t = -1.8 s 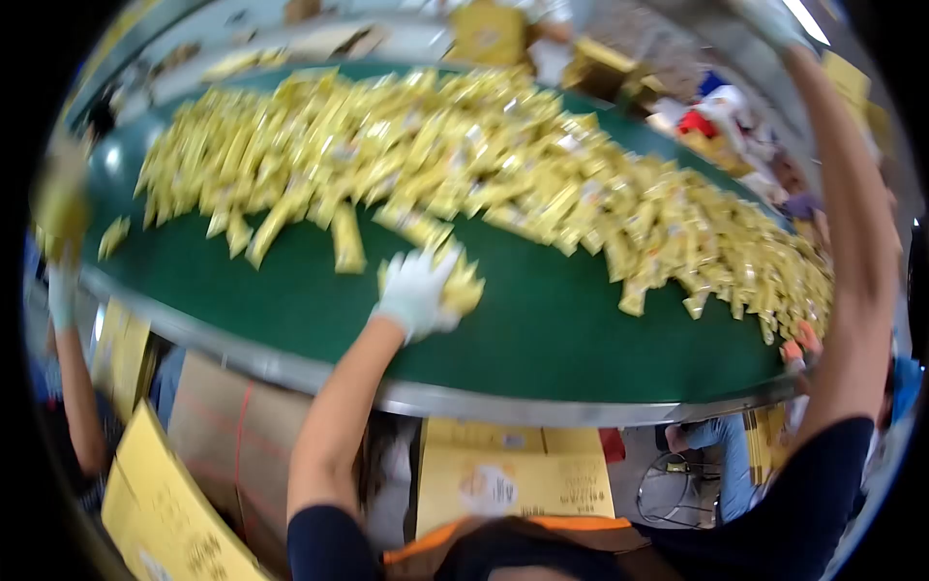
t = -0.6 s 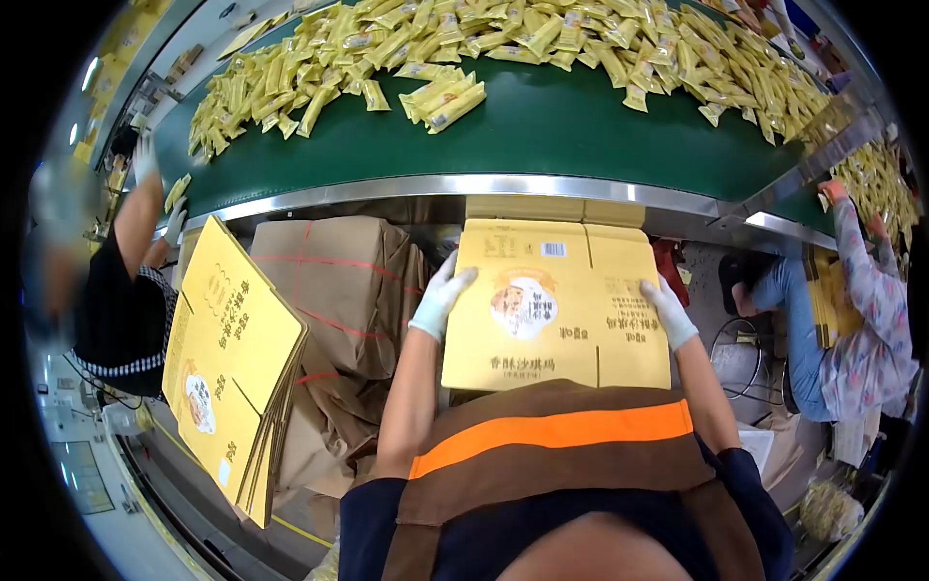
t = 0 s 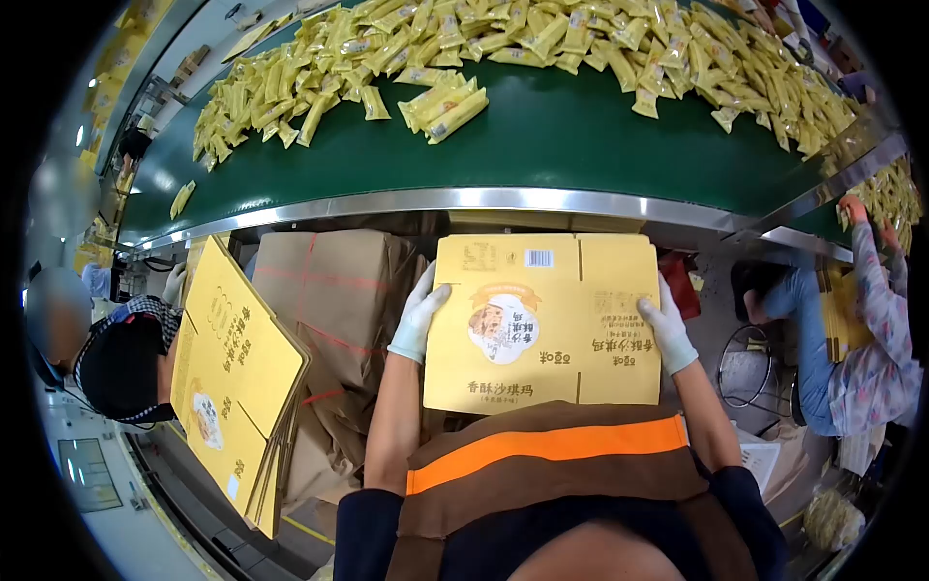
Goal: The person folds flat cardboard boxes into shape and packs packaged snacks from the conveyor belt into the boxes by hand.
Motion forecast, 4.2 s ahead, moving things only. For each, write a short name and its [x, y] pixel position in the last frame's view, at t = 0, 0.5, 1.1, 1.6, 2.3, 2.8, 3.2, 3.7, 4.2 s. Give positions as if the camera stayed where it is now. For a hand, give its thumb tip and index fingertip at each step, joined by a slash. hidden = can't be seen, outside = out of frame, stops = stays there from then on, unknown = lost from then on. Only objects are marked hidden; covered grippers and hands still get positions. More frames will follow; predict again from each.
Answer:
yellow cardboard box: [543, 322] [549, 315] [571, 238] [564, 228] [579, 301] [570, 251] [589, 264] [595, 285] [600, 289]
left hand: [448, 287]/[448, 260] [460, 254]/[470, 248] [452, 236]/[456, 198] [470, 197]/[473, 168] [559, 257]/[583, 196] [523, 174]/[530, 161] [540, 193]/[532, 133] [564, 270]/[560, 213] [598, 291]/[585, 228]
right hand: [641, 301]/[649, 272] [651, 278]/[648, 266] [718, 192]/[740, 123] [684, 191]/[689, 178] [650, 282]/[635, 235] [660, 304]/[643, 277] [617, 354]/[611, 322] [667, 271]/[663, 230] [659, 330]/[669, 266]

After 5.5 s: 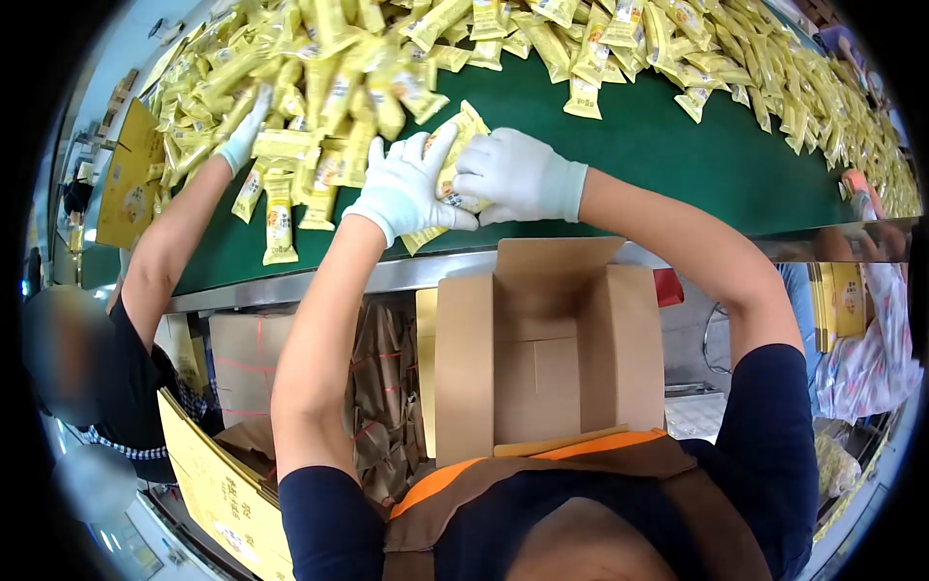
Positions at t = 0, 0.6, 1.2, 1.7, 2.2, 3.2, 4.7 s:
bunch of yellow snack packets: [450, 174] [462, 170] [476, 188] [463, 196] [451, 191] [432, 184] [482, 170]
bunch of yellow snack packets: hidden hidden hidden hidden hidden [596, 113] [583, 159]
left hand: [468, 225]/[451, 124] [475, 217]/[454, 133] [491, 234]/[481, 136] [465, 243]/[444, 151] [468, 216]/[453, 155] [442, 232]/[422, 145] [496, 226]/[467, 164]
right hand: [483, 216]/[466, 193] [499, 209]/[494, 191] [503, 33]/[500, 10] [614, 78]/[618, 62] [307, 160]/[317, 132] [628, 143]/[618, 122] [596, 162]/[577, 121]

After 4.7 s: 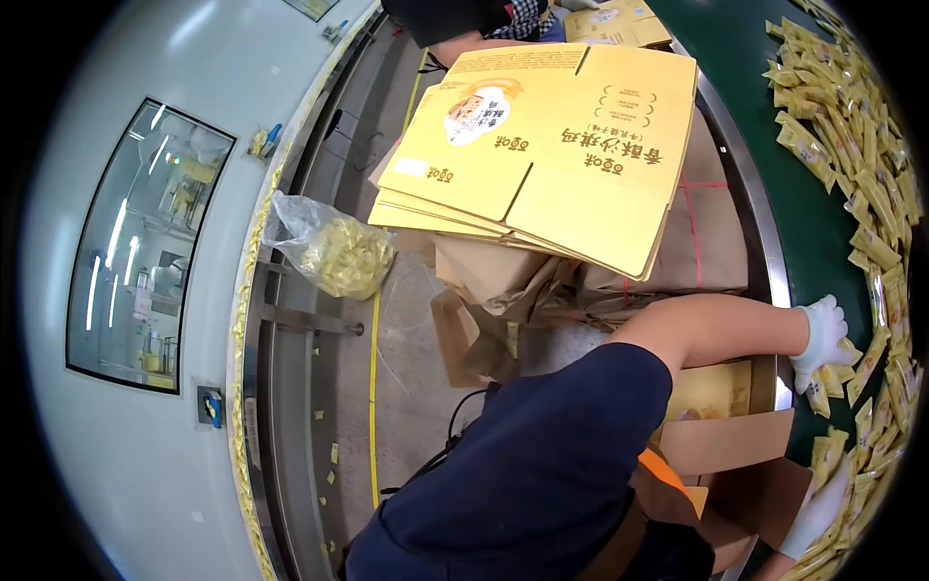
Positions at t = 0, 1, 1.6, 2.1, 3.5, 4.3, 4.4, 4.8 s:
bunch of yellow snack packets: [832, 372] [830, 372] [827, 371] [829, 368] [816, 343] [815, 341] [815, 341] [819, 351]
bunch of yellow snack packets: [827, 458] [819, 474] [818, 476] [816, 480] [795, 517] outside outside [787, 563]
left hand: [800, 389]/[840, 360] [799, 382]/[847, 357] [795, 391]/[835, 350] [797, 385]/[839, 342] [797, 376]/[856, 354] [795, 375]/[855, 350] [796, 373]/[855, 348] [803, 389]/[857, 358]
right hand: [825, 469]/[852, 449] [804, 494]/[830, 475] [801, 494]/[827, 480] [801, 496]/[827, 482] [775, 541]/[806, 539] unknown

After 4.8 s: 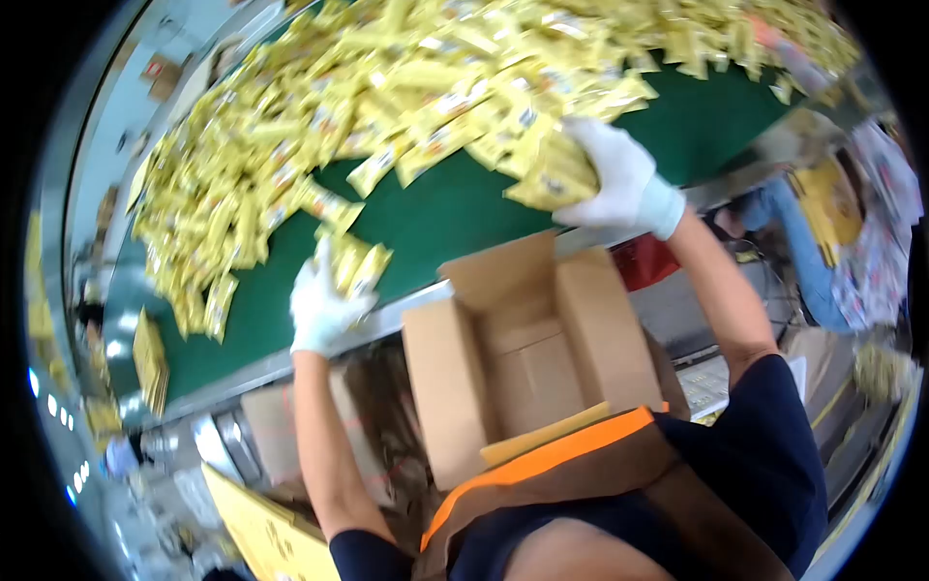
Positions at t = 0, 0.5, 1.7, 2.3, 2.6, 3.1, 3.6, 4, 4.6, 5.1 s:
bunch of yellow snack packets: [353, 266] [388, 248] [551, 326] [567, 309] stops
bunch of yellow snack packets: [555, 171] [487, 189] [552, 421] [588, 373] stops
bunch of yellow snack packets: hidden hidden hidden hidden hidden [408, 224] [431, 184] [446, 183] [434, 211] [405, 229]
bunch of yellow snack packets: hidden hidden hidden hidden hidden [587, 168] [612, 148] [582, 169] [616, 149] [639, 151]
left hand: [372, 298]/[326, 237] [406, 284]/[357, 214] [549, 367]/[560, 297] [560, 340]/[581, 301] [458, 153]/[444, 113] [408, 249]/[398, 211] [430, 203]/[416, 158] [432, 219]/[428, 167] [424, 236]/[411, 205] [418, 254]/[379, 215]
right hand: [560, 211]/[563, 137] [512, 221]/[479, 152] [585, 428]/[560, 419] [556, 311]/[531, 293] [449, 79]/[462, 36] [528, 120]/[510, 99] [613, 178]/[620, 141] [588, 196]/[597, 158] [629, 178]/[621, 137] [646, 180]/[629, 124]

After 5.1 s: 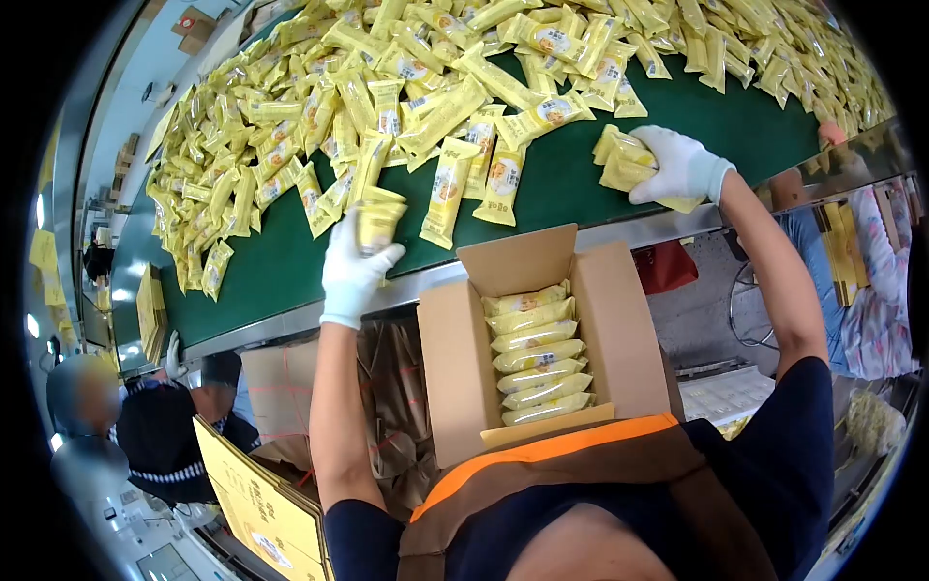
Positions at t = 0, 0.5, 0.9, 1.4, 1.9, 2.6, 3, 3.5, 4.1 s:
bunch of yellow snack packets: [377, 221] [468, 187] [401, 219] [364, 184] [411, 198] [428, 236] [579, 315] [587, 303] [587, 303]
bunch of yellow snack packets: [631, 164] [547, 152] [599, 172] [617, 163] [613, 155] [532, 390] [551, 411] [602, 373] [602, 373]
bunch of yellow snack packets: hidden hidden hidden hidden hidden hidden hidden [501, 190] [490, 206]
left hand: [394, 245]/[361, 203] [488, 223]/[464, 184] [417, 260]/[388, 216] [393, 207]/[337, 149] [428, 236]/[383, 152] [438, 280]/[420, 201] [565, 354]/[587, 264] [572, 324]/[586, 264] [459, 229]/[477, 183]
right hand: [636, 195]/[629, 132] [573, 187]/[539, 123] [620, 214]/[600, 151] [630, 201]/[620, 137] [625, 196]/[612, 118] [569, 409]/[512, 361] [576, 436]/[542, 394] [616, 337]/[591, 322] [585, 146]/[573, 118]

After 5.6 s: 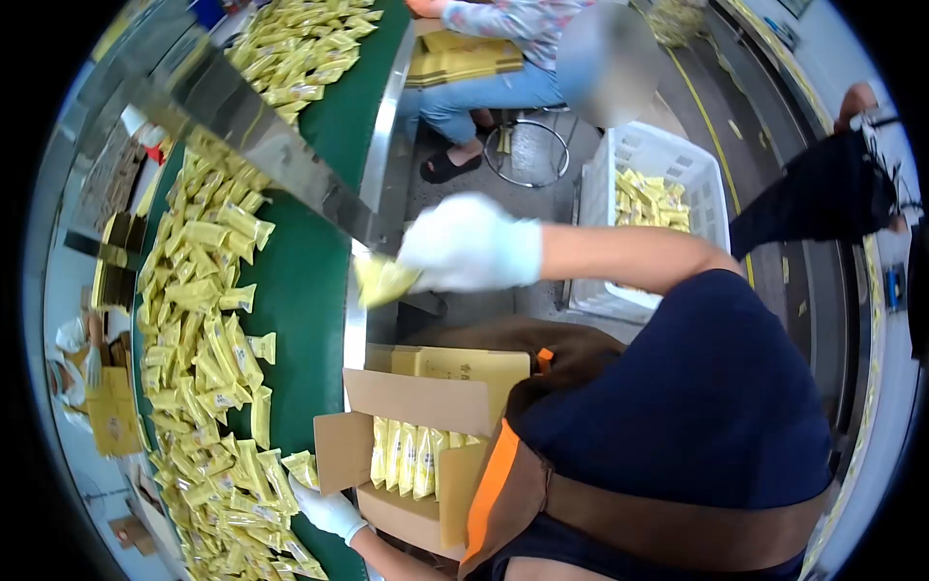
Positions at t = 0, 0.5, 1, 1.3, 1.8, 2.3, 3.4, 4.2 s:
yellow cardboard box: [406, 453] [406, 453] [406, 453] [406, 453] [406, 453] [406, 453] [406, 453] [422, 471]
bunch of yellow snack packets: [302, 469] [307, 474] [300, 471] [309, 475] [290, 471] [291, 473] [294, 505] [397, 493]
bunch of yellow snack packets: hidden hidden [258, 431] [295, 421] [259, 422] [283, 387] [454, 473] [468, 499]
left hand: [317, 475]/[288, 475] [326, 484]/[302, 486] [324, 471]/[296, 475] [349, 478]/[301, 474] [324, 481]/[282, 464] [329, 479]/[282, 467] [280, 525]/[278, 476] [358, 529]/[349, 518]
right hand: [419, 289]/[413, 265] [631, 213]/[632, 205] [258, 430]/[257, 415] [311, 418]/[286, 411] [255, 440]/[246, 413] [306, 388]/[269, 378] [461, 462]/[435, 469] [478, 471]/[461, 484]

